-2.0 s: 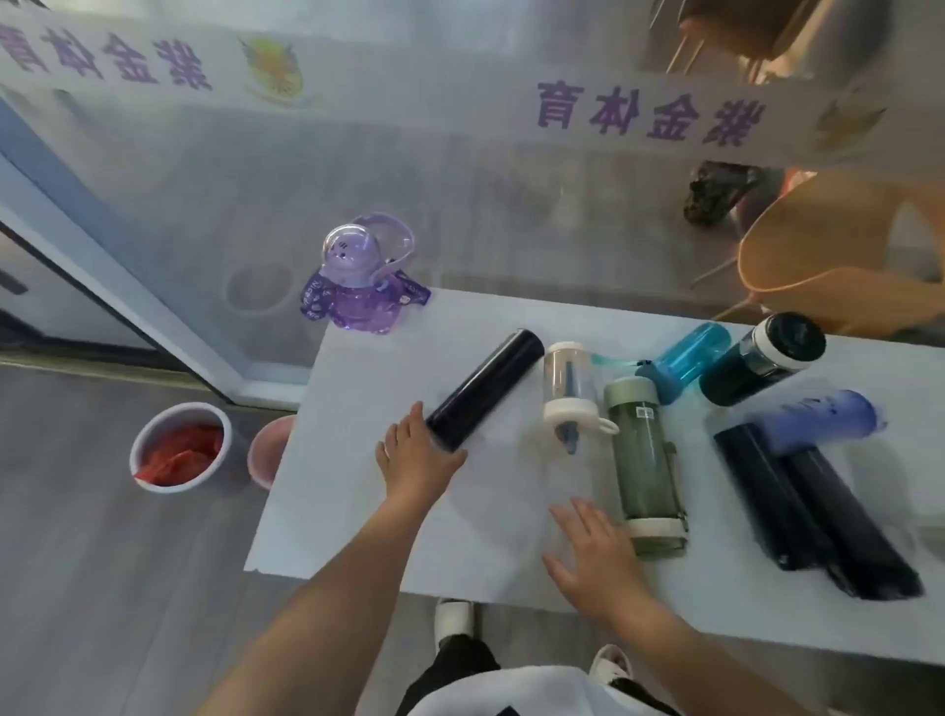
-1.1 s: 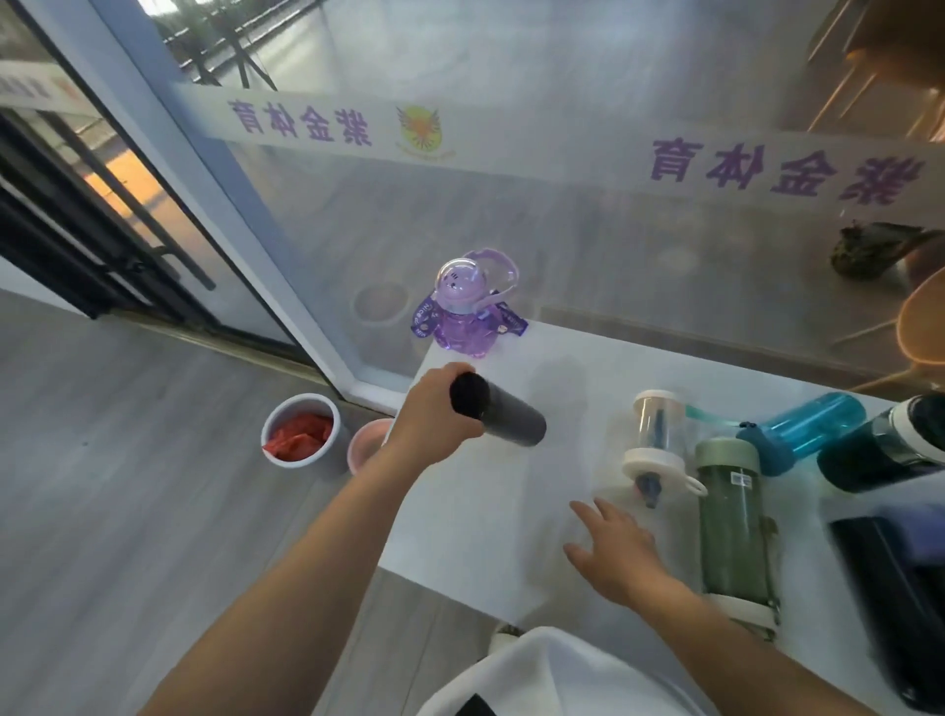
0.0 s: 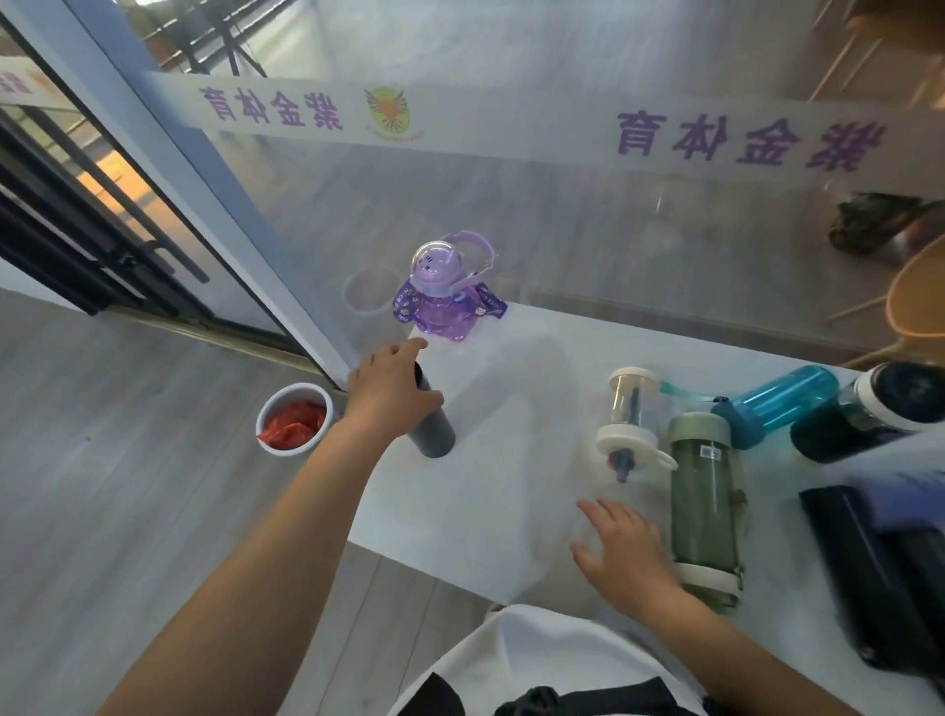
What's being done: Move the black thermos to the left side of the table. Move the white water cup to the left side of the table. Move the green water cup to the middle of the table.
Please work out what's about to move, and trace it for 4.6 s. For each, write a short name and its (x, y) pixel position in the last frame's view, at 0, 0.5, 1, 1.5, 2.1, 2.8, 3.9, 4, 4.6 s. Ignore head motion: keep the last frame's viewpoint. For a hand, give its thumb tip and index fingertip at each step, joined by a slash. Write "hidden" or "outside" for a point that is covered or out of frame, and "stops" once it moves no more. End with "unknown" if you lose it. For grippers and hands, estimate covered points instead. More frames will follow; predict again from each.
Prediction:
tall slim black thermos: (428, 418) (413, 405) stops
clear cup with white lid: (629, 419) (629, 419) (629, 411) (548, 416) (538, 431) stops
green water bottle: (704, 508) (704, 508) (704, 508) (704, 508) (704, 508) (699, 502) (687, 502) (686, 505) (704, 504)
left hand: (434, 395)/(422, 343) (642, 448)/(590, 406) (658, 444)/(605, 433) (573, 432)/(540, 357) (589, 432)/(568, 362) (593, 583)/(598, 517) (559, 580)/(572, 522) (563, 580)/(577, 524) (675, 663)/(701, 609)
right hand: (574, 538)/(580, 496) (653, 560)/(666, 522) (682, 599)/(704, 561) (654, 549)/(667, 510) (669, 552)/(696, 511) (671, 579)/(742, 541) (682, 487)/(704, 430) (682, 492)/(706, 430) (932, 629)/outside

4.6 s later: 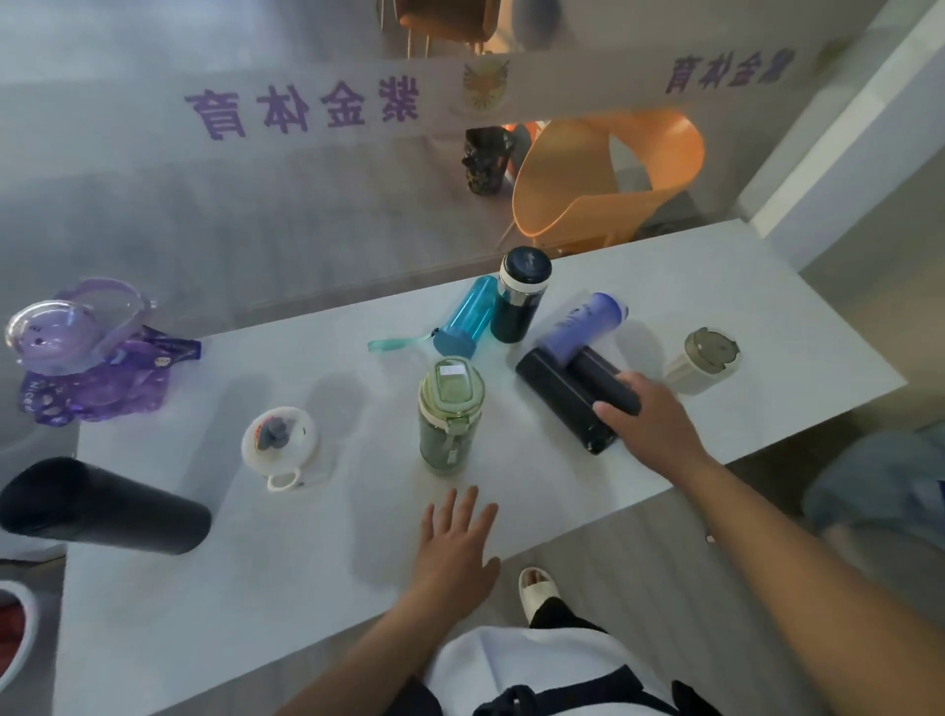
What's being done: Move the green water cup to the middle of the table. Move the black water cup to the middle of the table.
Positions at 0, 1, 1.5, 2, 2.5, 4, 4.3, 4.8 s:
black flip-lid cup: (564, 400) (555, 379) (540, 396) (545, 389) stops
teal blue water bottle: (468, 317) (468, 317) (468, 317) (468, 317) (468, 317) (410, 326) (401, 356) (395, 355)
left hand: (496, 549)/(494, 495) (523, 547)/(489, 501) (519, 551)/(489, 504) (483, 533)/(441, 499) (399, 386)/(359, 349) (424, 322)/(416, 278) (403, 359)/(408, 310) (429, 313)/(419, 256)
right hand: (593, 404)/(609, 386) (560, 391)/(556, 344) (535, 398)/(523, 355) (560, 464)/(527, 400) (535, 488)/(510, 441) (502, 490)/(523, 466) (497, 506)/(517, 482) (523, 500)/(542, 471)

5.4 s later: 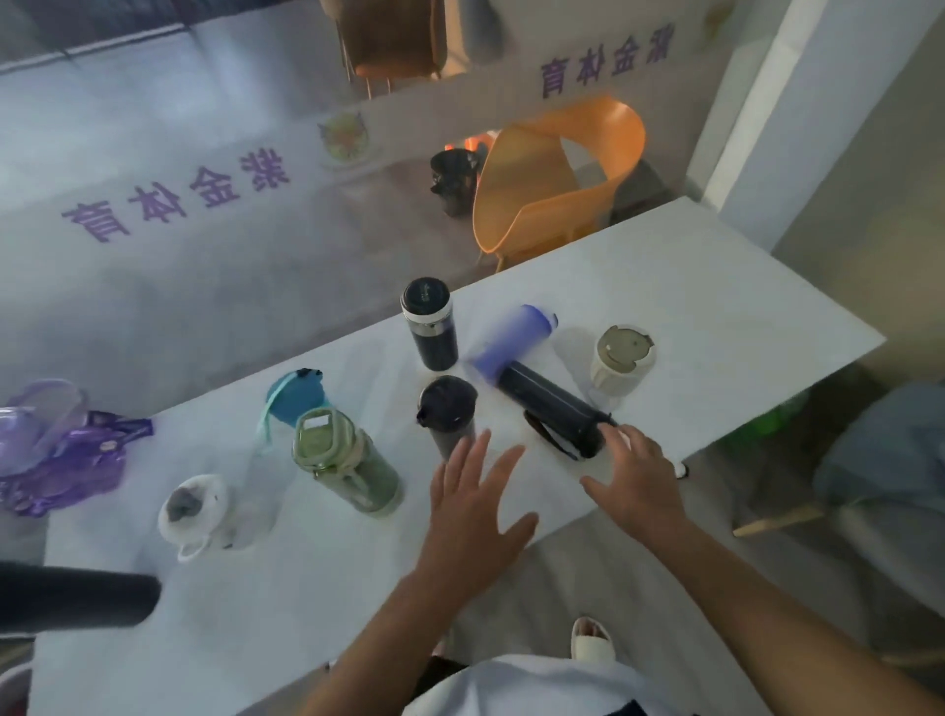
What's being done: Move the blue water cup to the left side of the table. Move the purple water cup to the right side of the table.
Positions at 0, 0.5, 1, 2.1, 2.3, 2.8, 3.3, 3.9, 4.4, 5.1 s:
black bottle with strap: (554, 409) (556, 403) (548, 414) (528, 409) stops
purple-blue cup with white lid: (512, 340) (512, 340) (512, 340) (512, 340) (514, 342) (502, 354) (531, 308) (539, 337) (545, 331) (545, 331)
left hand: (536, 509)/(518, 441) (525, 569)/(490, 508) (492, 547)/(464, 489) (490, 533)/(468, 481) (501, 519)/(466, 477) (531, 507)/(480, 484) (533, 514)/(480, 494) (552, 514)/(496, 494) (524, 505)/(467, 481) (435, 553)/(370, 534)
right hand: (582, 475)/(605, 424) (581, 469)/(589, 414) (578, 450)/(563, 402) (540, 334)/(527, 283) (546, 339)/(522, 295) (554, 335)/(515, 312) (563, 304)/(519, 265) (555, 338)/(515, 304) (557, 338)/(525, 291) (480, 516)/(449, 461)

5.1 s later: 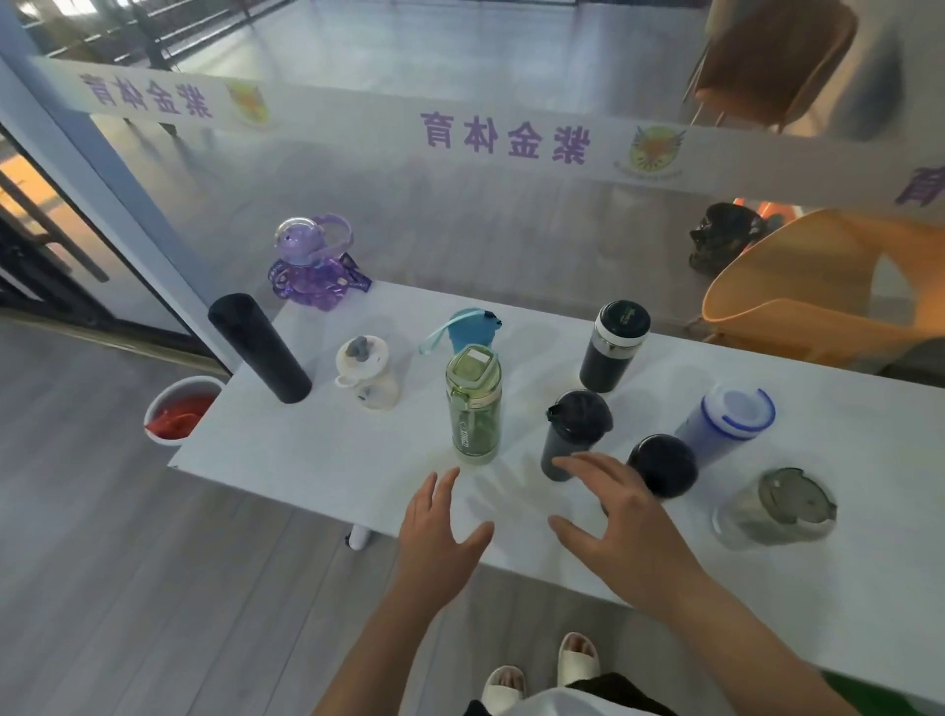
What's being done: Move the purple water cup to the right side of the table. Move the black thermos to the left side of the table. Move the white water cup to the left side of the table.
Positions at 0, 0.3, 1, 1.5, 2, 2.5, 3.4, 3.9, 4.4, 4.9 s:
tall slim black thermos: (260, 348) (260, 348) (260, 348) (260, 348) (292, 304) (357, 252) stops
clear cup with white lid: (368, 371) (368, 371) (368, 371) (368, 371) (368, 371) (368, 371) (368, 371) (368, 363) (376, 340) (424, 278)
left hand: (489, 518)/(453, 465) (481, 491)/(439, 440) (266, 389)/(212, 354) (249, 380)/(233, 342) (292, 337)/(287, 311) (318, 369)/(308, 339) (308, 389)/(310, 352) (315, 394)/(316, 357) stops
right hand: (548, 518)/(554, 458) (552, 481)/(554, 421) (323, 426)/(320, 365) (212, 339)/(235, 281) (253, 300)/(273, 260) (336, 241)/(352, 217) (327, 220)/(364, 185) (320, 367)/(378, 331) (337, 341)/(382, 311) (395, 273)/(432, 253)

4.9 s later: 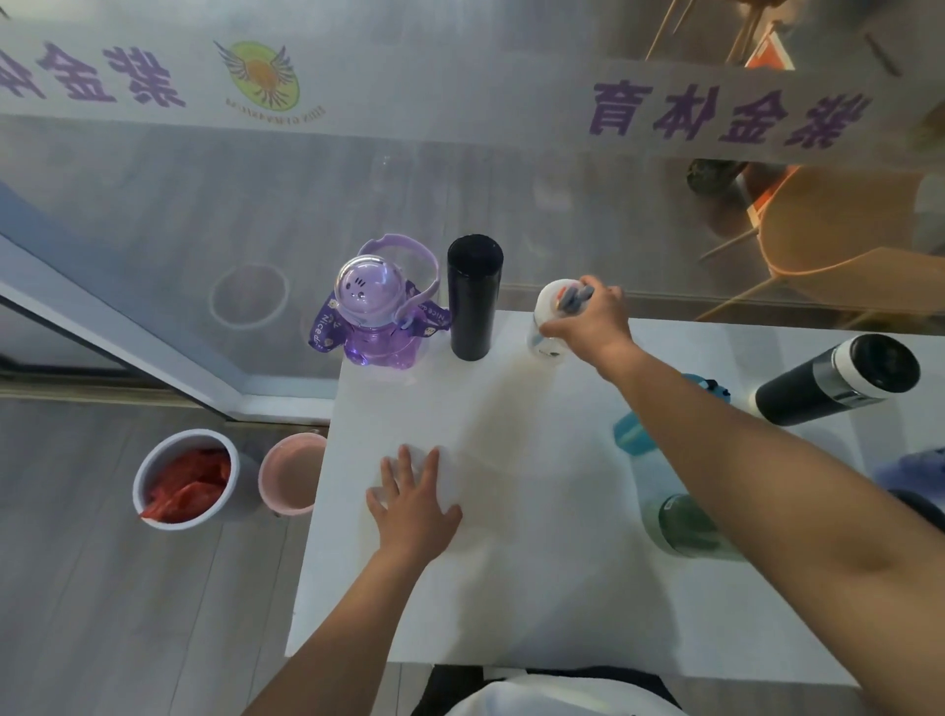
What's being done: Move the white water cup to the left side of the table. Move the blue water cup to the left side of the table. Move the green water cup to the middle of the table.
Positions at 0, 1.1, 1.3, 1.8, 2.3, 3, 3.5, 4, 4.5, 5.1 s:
green water bottle: (697, 528) (697, 528) (697, 528) (697, 528) (697, 528) (697, 528) (697, 528) (697, 528) (734, 521) (791, 360)
teal blue water bottle: (650, 424) (650, 424) (650, 424) (662, 422) (668, 336) (638, 325) (652, 326) stops
left hand: (457, 500)/(431, 445) (462, 487)/(440, 444) (504, 510)/(484, 458) (536, 554)/(514, 493) (544, 536)/(513, 480) (542, 537)/(517, 477) (550, 530)/(520, 476) (588, 554)/(574, 491) (590, 569)/(579, 502) (626, 533)/(598, 473)
right hand: (540, 328)/(572, 286) (630, 298)/(646, 276) (702, 384)/(708, 325) (697, 450)/(655, 385) (686, 339)/(698, 293) (639, 327)/(660, 292) (668, 304)/(695, 285) (796, 537)/(803, 449) (767, 542)/(775, 461) (839, 350)/(840, 276)

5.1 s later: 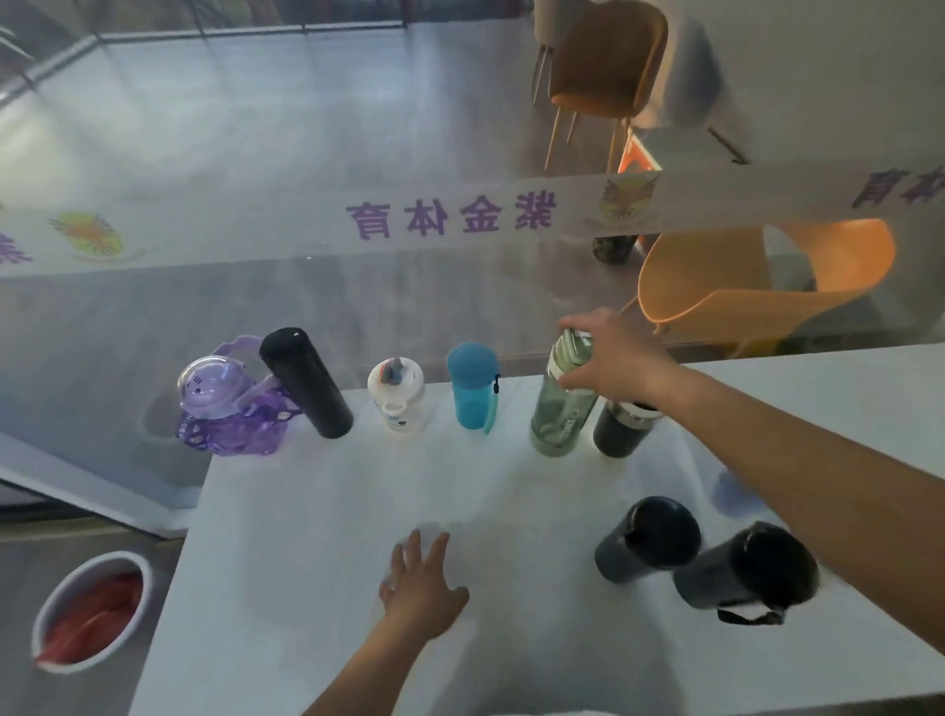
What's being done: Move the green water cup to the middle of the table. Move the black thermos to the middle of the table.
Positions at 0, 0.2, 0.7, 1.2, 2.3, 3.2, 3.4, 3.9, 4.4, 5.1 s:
green water bottle: (564, 394) (564, 368) (558, 364) stops
black flip-lid cup: (648, 539) (648, 539) (648, 539) (648, 539) (648, 539) (648, 539) (648, 539) (648, 539) (650, 505) (779, 359)
black thermos with silver band: (626, 424) (626, 424) (626, 424) (626, 424) (650, 384) (653, 362) stops
left hand: (464, 584)/(443, 528) (485, 574)/(459, 517) (494, 570)/(465, 514) (509, 563)/(482, 509) (576, 604)/(562, 533) (582, 600)/(567, 528) (580, 599)/(567, 529) (578, 603)/(559, 533) (590, 580)/(571, 522) (627, 550)/(599, 494)
right hand: (562, 379)/(557, 320) (563, 354)/(556, 306) (554, 346)/(550, 301) (580, 349)/(613, 283) (657, 390)/(644, 340) (661, 364)/(643, 322) (660, 367)/(644, 322) (674, 528)/(636, 449) (670, 528)/(647, 454) (814, 357)/(784, 323)

